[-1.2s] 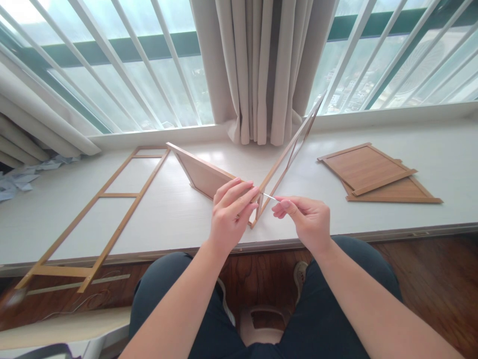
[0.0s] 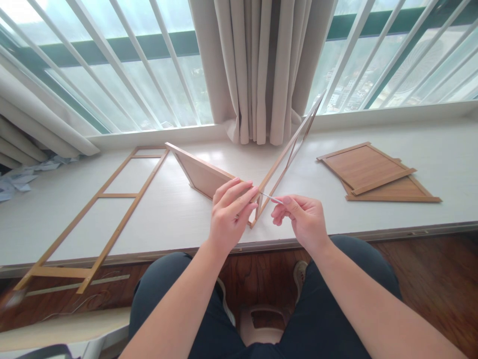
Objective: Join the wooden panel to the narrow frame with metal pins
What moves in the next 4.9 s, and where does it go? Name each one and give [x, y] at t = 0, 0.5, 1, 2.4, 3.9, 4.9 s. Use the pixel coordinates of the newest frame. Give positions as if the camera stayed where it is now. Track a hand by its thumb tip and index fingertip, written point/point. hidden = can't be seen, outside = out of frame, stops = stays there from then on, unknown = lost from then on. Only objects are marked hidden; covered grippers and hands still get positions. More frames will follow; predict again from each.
right hand: [283, 197]/[273, 202] [284, 195]/[271, 210] [285, 197]/[273, 216] [283, 202]/[278, 195] [281, 208]/[277, 200] [284, 206]/[279, 205]

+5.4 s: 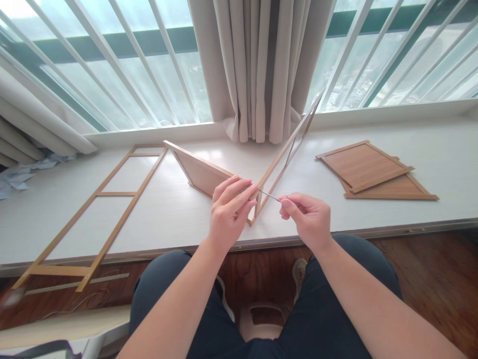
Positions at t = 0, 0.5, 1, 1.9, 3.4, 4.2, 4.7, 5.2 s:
right hand: [283, 200]/[278, 203] [282, 198]/[277, 207] [283, 195]/[277, 206] [284, 196]/[280, 207] [282, 200]/[278, 210] [284, 203]/[276, 200] [280, 195]/[276, 212] [284, 198]/[284, 221]

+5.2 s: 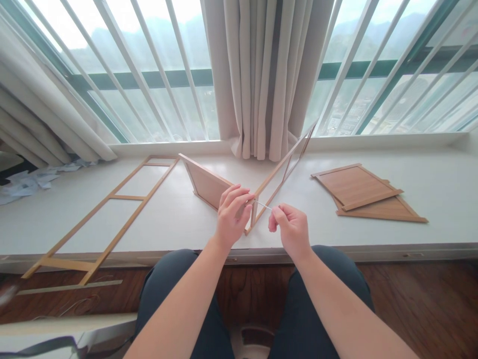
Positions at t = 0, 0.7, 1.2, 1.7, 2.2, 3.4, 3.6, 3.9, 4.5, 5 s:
metal hex key: [264, 206] [267, 203] [274, 201] [270, 202] stops
right hand: [274, 207]/[273, 227] [276, 209]/[270, 207] [281, 208]/[276, 203] [278, 208]/[274, 202] stops

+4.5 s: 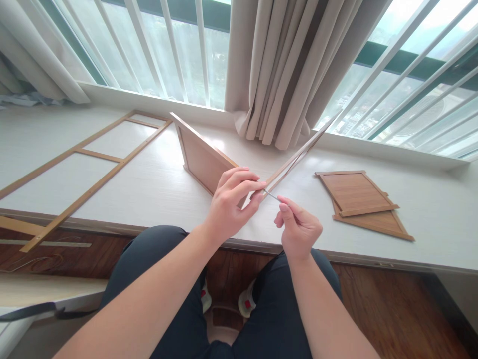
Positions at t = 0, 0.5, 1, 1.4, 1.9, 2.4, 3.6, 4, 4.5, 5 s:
right hand: [281, 205]/[278, 198] [281, 204]/[277, 198] [281, 201]/[275, 200] [281, 200]/[274, 200] [281, 200]/[274, 200] [279, 199]/[269, 202] [283, 205]/[280, 197] [282, 207]/[278, 199] [281, 205]/[278, 197] [280, 202]/[273, 203]

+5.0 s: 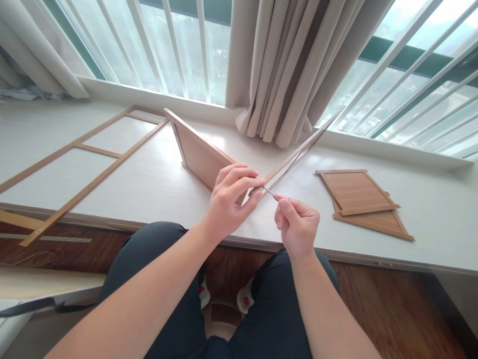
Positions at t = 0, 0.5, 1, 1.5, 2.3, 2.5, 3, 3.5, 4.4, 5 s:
metal hex key: [271, 193] [271, 193] [271, 194] [273, 195] [271, 199] [261, 206] [255, 214] [258, 219] [272, 215] [275, 209]
wooden panel: [202, 158] [202, 158] [202, 158] [203, 158] [203, 158] [203, 157] [202, 158] [202, 156] [211, 167] [211, 167]
left hand: [259, 189]/[264, 186] [258, 190]/[264, 186] [259, 190]/[264, 187] [258, 189]/[264, 186] [258, 190]/[264, 186] [258, 190]/[264, 186] [259, 191]/[265, 185] [252, 189]/[258, 181] [272, 212]/[265, 223] [277, 202]/[275, 215]
right hand: [280, 199]/[272, 201] [282, 200]/[272, 200] [281, 200]/[276, 209] [282, 199]/[281, 213] [279, 207]/[278, 224] [258, 213]/[258, 223] [262, 210]/[255, 204] [256, 213]/[247, 213] [267, 233]/[269, 246] [279, 218]/[278, 219]

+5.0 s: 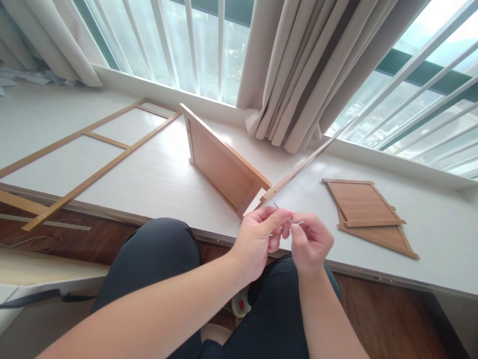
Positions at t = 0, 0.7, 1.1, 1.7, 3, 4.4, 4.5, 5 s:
metal hex key: [286, 215] [285, 201] stops
left hand: [292, 209]/[286, 222] [290, 198]/[296, 203] [288, 198]/[295, 201] [286, 197]/[293, 201] [285, 197]/[291, 202] stops
right hand: [289, 224]/[288, 226] [295, 212]/[296, 212] [293, 213]/[295, 212] [292, 213]/[294, 210] [294, 211]/[292, 211] [295, 207]/[290, 214] stops

